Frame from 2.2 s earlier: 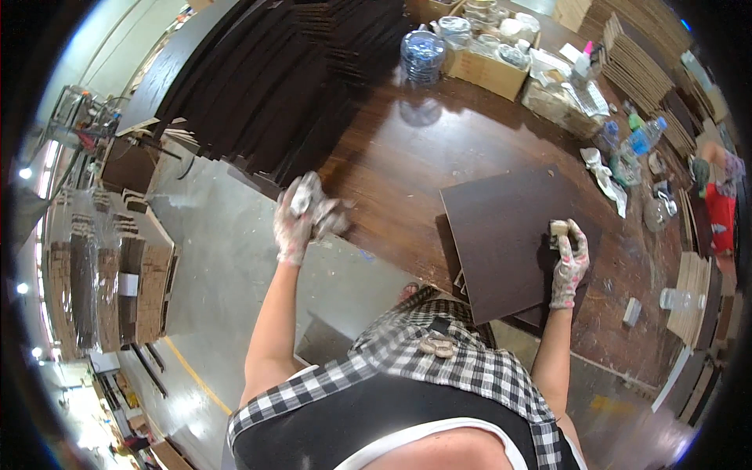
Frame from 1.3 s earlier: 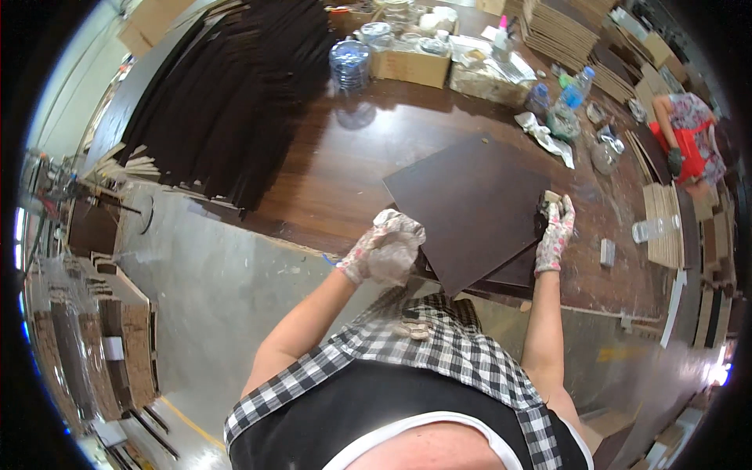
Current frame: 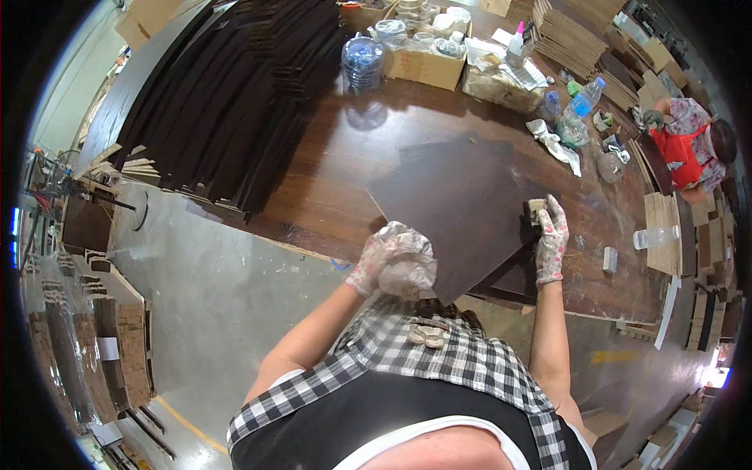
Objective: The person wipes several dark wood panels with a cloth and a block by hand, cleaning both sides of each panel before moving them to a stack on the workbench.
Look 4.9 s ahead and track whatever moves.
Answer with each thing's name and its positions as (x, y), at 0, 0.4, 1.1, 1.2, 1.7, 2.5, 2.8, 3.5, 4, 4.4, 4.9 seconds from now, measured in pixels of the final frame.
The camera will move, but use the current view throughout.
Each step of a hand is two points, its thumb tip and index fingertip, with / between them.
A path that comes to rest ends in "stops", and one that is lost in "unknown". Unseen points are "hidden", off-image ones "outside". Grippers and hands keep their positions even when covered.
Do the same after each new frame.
crumpled stained white cloth: (408, 263) (332, 278) (329, 274) (329, 272) (425, 246) (480, 251) (320, 227) (425, 242) (503, 282) (501, 283) (495, 279)
small sanding block: (537, 210) (485, 161) (526, 201) (525, 202) (572, 227) (600, 269) (603, 260) (581, 244) (522, 174) (603, 203) (598, 212)
dark wood panel: (452, 217) (364, 205) (351, 204) (351, 202) (359, 196) (359, 196) (345, 197) (374, 197) stops
dark wood panel: hidden (491, 217) (491, 217) (491, 217) (498, 225) (545, 250) stops
left hand: (408, 252)/(415, 236) (356, 283)/(345, 273) (317, 256)/(326, 254) (321, 257)/(328, 251) (429, 217)/(438, 206) (477, 221)/(469, 205) (311, 197)/(283, 185) (427, 212)/(426, 194) (508, 257)/(504, 220) (498, 260)/(502, 220) (502, 252)/(497, 218)
right hand: (541, 209)/(547, 195) (494, 168)/(503, 151) (530, 203)/(545, 189) (531, 205)/(547, 191) (575, 232)/(586, 228) (607, 271)/(611, 260) (609, 263)/(614, 253) (586, 250)/(594, 239) (525, 180)/(525, 166) (603, 204)/(601, 193) (599, 218)/(603, 206)

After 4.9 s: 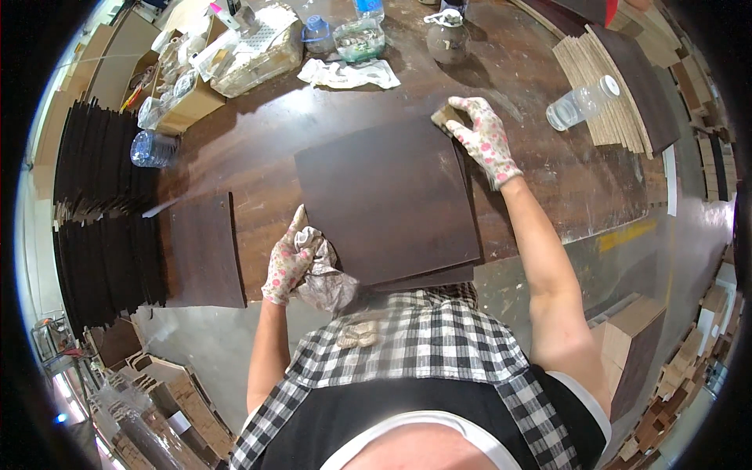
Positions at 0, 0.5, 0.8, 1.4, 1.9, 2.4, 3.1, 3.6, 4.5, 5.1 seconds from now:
crumpled stained white cloth: (324, 275) (321, 270) (330, 260) (328, 251) (308, 263) (294, 307) (318, 295) (320, 265) (289, 188) (403, 182)
small sanding block: (447, 119) (492, 248) (382, 272) (424, 258) (479, 227) (298, 203) (331, 84) (485, 102) (506, 57) (514, 216)
dark wood panel: (385, 202) (383, 200) (392, 194) (398, 200) (378, 208) (363, 207) (383, 193) (397, 197) (371, 190) (384, 210)
left hand: (317, 244)/(301, 209) (315, 241)/(302, 206) (315, 235)/(311, 197) (316, 222)/(335, 195) (296, 235)/(301, 206) (281, 279)/(274, 261) (324, 294)/(320, 254) (308, 216)/(305, 200) (273, 144)/(277, 142) (411, 159)/(400, 128)
right hand: (450, 126)/(452, 105) (492, 262)/(503, 237) (381, 287)/(385, 261) (421, 266)/(432, 248) (476, 237)/(487, 219) (298, 205)/(295, 194) (325, 95)/(324, 87) (484, 98)/(490, 81) (508, 65)/(516, 48) (534, 224)/(535, 206)

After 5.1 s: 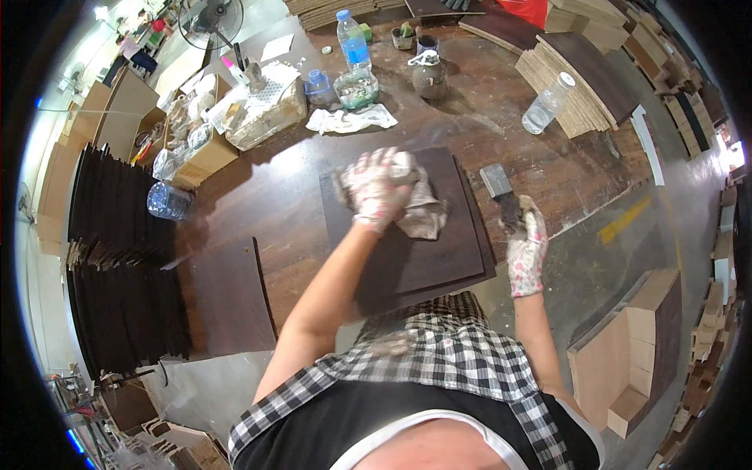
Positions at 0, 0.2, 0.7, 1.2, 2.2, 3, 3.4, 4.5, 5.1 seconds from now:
crumpled stained white cloth: (414, 202) (469, 253) (367, 259) (364, 261) (356, 277) (370, 283) (373, 281) (366, 249) (357, 246)
small sanding block: (512, 210) (531, 212) (496, 207) (514, 183) (451, 156) (486, 150) (472, 148) (365, 308) (520, 255)
dark wood panel: (402, 229) (391, 223) (408, 217) (410, 191) (410, 233) (410, 233) (410, 233) (423, 222) (415, 226)
left hand: (418, 181)/(402, 157) (472, 245)/(485, 215) (346, 246)/(346, 234) (348, 232)/(349, 228) (358, 272)/(360, 240) (369, 271)/(370, 247) (366, 267)/(369, 246) (366, 216)/(372, 209) (356, 214)/(361, 207)
right hand: (531, 213)/(528, 198) (548, 217)/(546, 201) (499, 213)/(507, 193) (549, 191)/(532, 127) (456, 157)/(451, 142) (485, 158)/(480, 143) (474, 156)/(474, 138) (375, 314)/(368, 295) (512, 255)/(526, 243)

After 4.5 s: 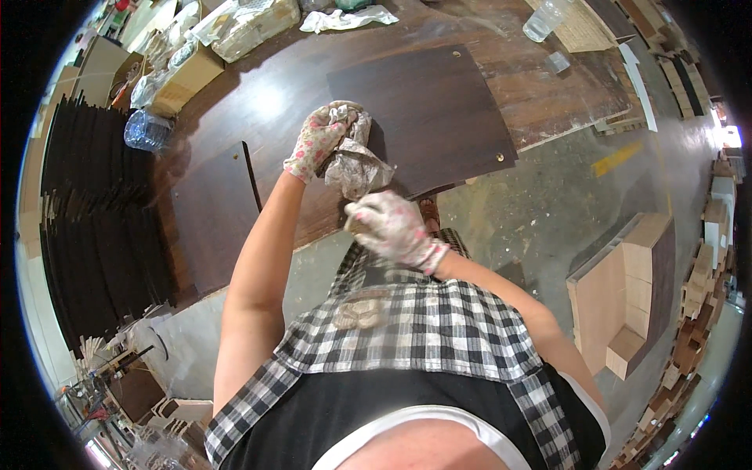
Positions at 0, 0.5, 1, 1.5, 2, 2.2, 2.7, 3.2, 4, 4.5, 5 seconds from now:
crumpled stained white cloth: (355, 155) (344, 154) (272, 218) (293, 256) (297, 247) (303, 226) (340, 120) (306, 190) (276, 262) (239, 284) (245, 304)
small sanding block: (354, 221) (532, 166) (317, 193) (304, 179) (287, 96) (333, 91) (484, 90) (503, 140) (394, 116) (340, 189) (343, 237)
dark wood panel: (421, 120) (411, 122) (372, 149) (372, 149) (372, 149) (372, 149) (372, 149) (372, 149) (287, 200) (222, 235) (219, 238)
left hand: (354, 117)/(361, 110) (343, 116)/(348, 111) (288, 216)/(281, 198) (285, 244)/(283, 227) (283, 227)/(285, 211) (283, 196)/(288, 185) (365, 114)/(338, 84) (317, 190)/(314, 169) (250, 251)/(253, 238) (217, 283)/(216, 267) (227, 295)/(236, 284)
right hand: (365, 229)/(356, 203) (522, 166)/(538, 152) (327, 200)/(311, 192) (316, 187)/(299, 182) (293, 103)/(283, 95) (342, 90)/(328, 81) (490, 93)/(488, 72) (506, 143)/(513, 120) (400, 123)/(405, 90) (354, 192)/(336, 175) (353, 239)/(335, 233)

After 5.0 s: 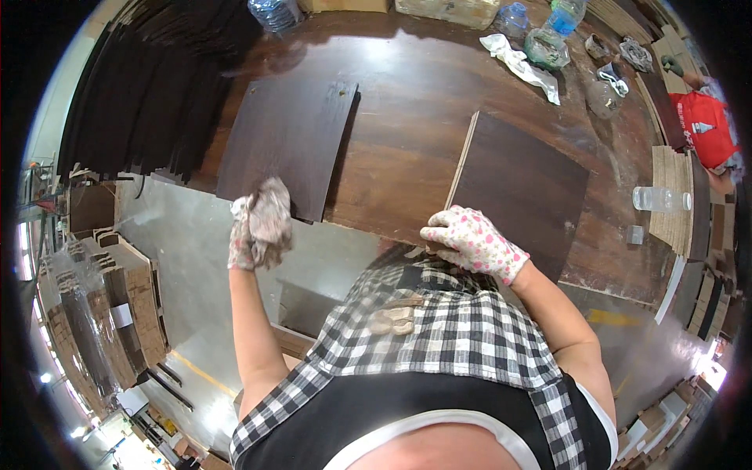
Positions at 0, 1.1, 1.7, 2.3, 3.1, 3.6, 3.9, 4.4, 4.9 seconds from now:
crumpled stained white cloth: (270, 223) (438, 233) (446, 227) (436, 241) (426, 227) (413, 245) (467, 205) (555, 207) (439, 154)
small sanding block: (432, 241) (594, 169) (567, 286) (492, 226) (585, 251) (507, 143) (597, 125) (604, 261) (579, 209)
dark wood panel: (291, 147) (298, 130) stops
dark wood panel: (519, 194) (564, 208) (563, 214) (574, 225) (574, 225) (574, 225) (574, 225) (514, 181) (516, 188)
left hand: (260, 205)/(272, 198) (438, 227)/(461, 198) (445, 221)/(466, 195) (427, 234)/(442, 218) (424, 218)/(431, 206) (408, 225)/(405, 213) (464, 179)/(461, 157) (547, 269)/(576, 250) (424, 149)/(425, 121)
right hand: (439, 247)/(429, 233) (594, 176)/(599, 159) (559, 288)/(578, 279) (483, 235)/(501, 215) (574, 253)/(587, 245) (508, 145)/(511, 133) (601, 129)/(609, 116) (605, 275)/(615, 268) (584, 218)/(597, 206)

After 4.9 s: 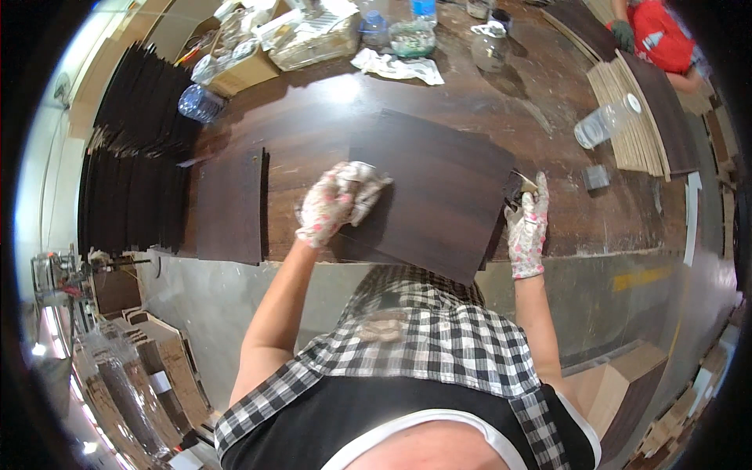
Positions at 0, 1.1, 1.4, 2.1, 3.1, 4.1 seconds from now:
crumpled stained white cloth: (363, 190) (337, 208) (338, 212) (380, 222) (374, 212) (401, 206)
small sanding block: (521, 188) (514, 168) (516, 137) (496, 140) (523, 217) (418, 263)
dark wood panel: (432, 194) (418, 192) (453, 204) (453, 204) (453, 204) (466, 202)
left hand: (348, 191)/(342, 167) (352, 218)/(342, 189) (336, 198)/(334, 180) (381, 229)/(381, 186) (372, 213)/(375, 178) (397, 201)/(408, 168)
right hand: (527, 194)/(540, 176) (518, 176)/(522, 152) (518, 145)/(516, 123) (499, 146)/(493, 129) (520, 224)/(530, 204) (417, 271)/(430, 251)

